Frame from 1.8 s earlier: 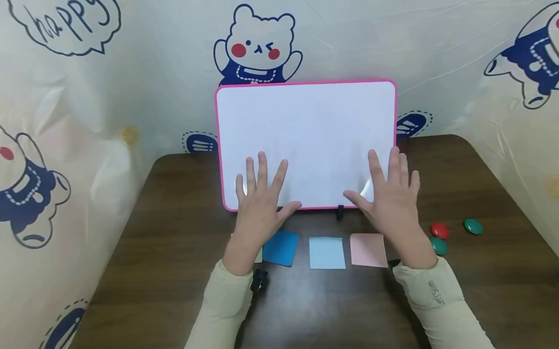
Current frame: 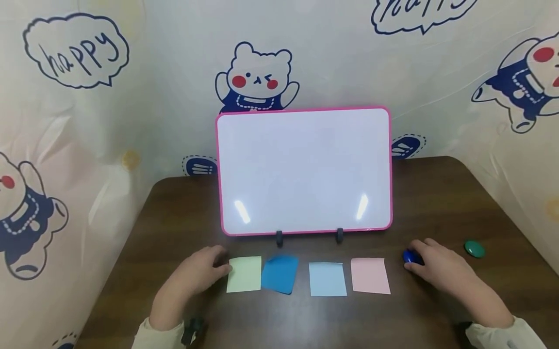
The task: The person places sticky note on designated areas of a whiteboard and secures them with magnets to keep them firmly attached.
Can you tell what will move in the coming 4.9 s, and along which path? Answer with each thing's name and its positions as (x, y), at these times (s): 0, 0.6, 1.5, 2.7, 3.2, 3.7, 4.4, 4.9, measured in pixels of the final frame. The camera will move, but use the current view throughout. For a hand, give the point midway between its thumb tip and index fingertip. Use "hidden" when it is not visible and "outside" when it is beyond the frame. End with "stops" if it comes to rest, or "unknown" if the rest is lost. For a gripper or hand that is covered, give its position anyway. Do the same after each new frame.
light green sticky note: (245, 274) (250, 275) (255, 268) (260, 237) (255, 232) (252, 218) (250, 205) (250, 197)
blue round magnet: (411, 258) (414, 259) (414, 259) (408, 240) (402, 231) (386, 219) (371, 209) (356, 202)
left hand: (220, 263) (224, 271) (225, 261) (226, 234) (226, 219) (226, 206) (225, 193) (225, 185)
right hand: (400, 261) (401, 261) (400, 262) (395, 241) (391, 234) (376, 223) (359, 214) (345, 207)

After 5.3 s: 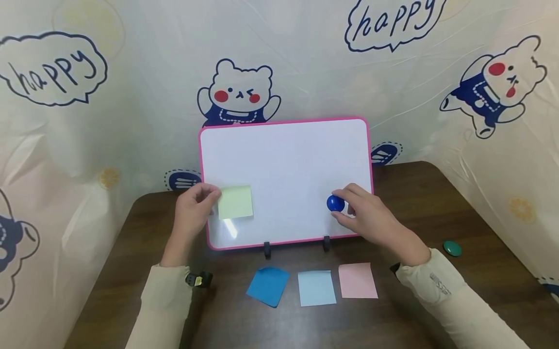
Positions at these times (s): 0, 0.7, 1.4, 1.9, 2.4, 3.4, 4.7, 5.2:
light green sticky note: (235, 203) (234, 190) (233, 172) (230, 164) (227, 162) (228, 159) (223, 162) (223, 161)
blue round magnet: (335, 203) (322, 192) (312, 185) (298, 180) (282, 177) (252, 156) (224, 147) (222, 145)
left hand: (210, 191) (208, 178) (206, 160) (203, 152) (199, 149) stops
right hand: (325, 208) (312, 196) (301, 189) (287, 185) (272, 180) (241, 159) (213, 149) (211, 148)

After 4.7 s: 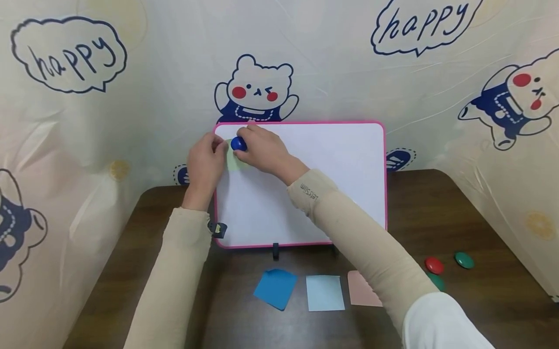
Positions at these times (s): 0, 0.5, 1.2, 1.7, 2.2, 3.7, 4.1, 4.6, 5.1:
left hand: (215, 142) (215, 142) (214, 143) (214, 142) (211, 152) (244, 262) (259, 272) (264, 275) (259, 273)
right hand: (228, 145) (226, 144) (226, 143) (229, 141) (237, 142) (355, 218) (387, 243) (414, 266) (418, 278)

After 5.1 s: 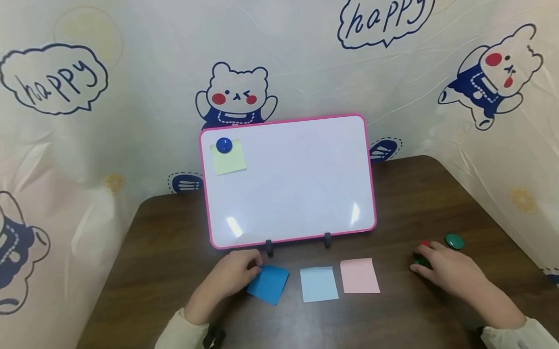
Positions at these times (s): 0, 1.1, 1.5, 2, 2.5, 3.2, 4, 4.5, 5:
dark blue sticky note: (268, 284) (258, 256) (261, 242) (263, 223) (265, 211) (269, 194) (269, 178) (270, 162) (270, 154)
green round magnet: (421, 260) (411, 255) (400, 242) (395, 237) (384, 226) (366, 212) (352, 198) (338, 191) (326, 187)
left hand: (252, 270) (244, 240) (245, 225) (245, 209) (247, 195) (248, 182) (246, 166) (247, 151) (246, 143)
right hand: (406, 263) (399, 256) (391, 244) (385, 240) (375, 229) (357, 217) (343, 203) (329, 196) (316, 191)

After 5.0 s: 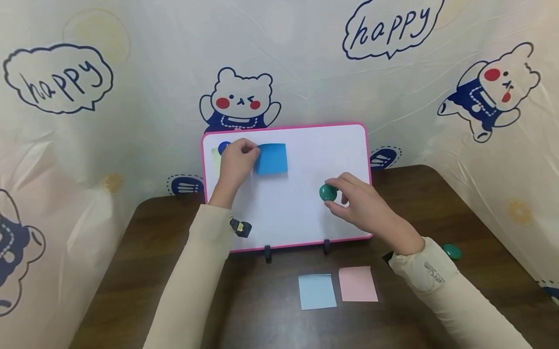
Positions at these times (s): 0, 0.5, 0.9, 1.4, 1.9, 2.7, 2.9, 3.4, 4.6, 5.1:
green round magnet: (328, 193) (310, 177) (287, 152) (269, 143) stops
left hand: (248, 148) (247, 147) (246, 148) (245, 147) (244, 147) (244, 147) (244, 147) (243, 144) (284, 264) (292, 284)
right hand: (318, 197) (301, 181) (277, 156) (258, 143) (258, 142) (256, 145) (256, 145) (266, 147) (405, 238) (415, 260)

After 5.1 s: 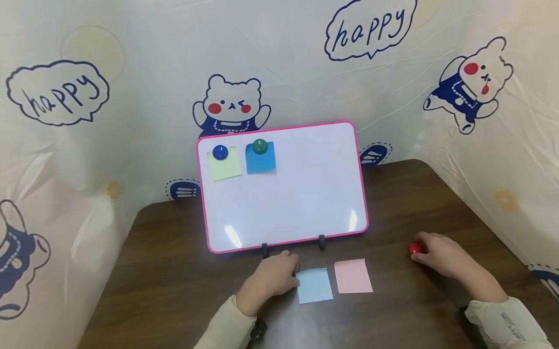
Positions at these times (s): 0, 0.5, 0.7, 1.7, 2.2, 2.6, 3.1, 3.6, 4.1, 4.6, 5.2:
light blue sticky note: (314, 285) (313, 286) (313, 280) (301, 260) (300, 237) (300, 221) (300, 209) (300, 197) (300, 187) (301, 176) (299, 173)
red round magnet: (417, 248) (415, 250) (415, 251) (407, 248) (403, 234) (398, 231) (392, 227) (388, 224) (386, 222) (374, 212) (364, 205)
left hand: (289, 279) (287, 272) (287, 267) (280, 244) (274, 224) (273, 209) (275, 197) (275, 185) (275, 175) (276, 164) (274, 163)
right hand: (407, 251) (406, 252) (405, 253) (398, 251) (393, 238) (386, 234) (382, 230) (378, 227) (375, 226) (364, 216) (354, 210)

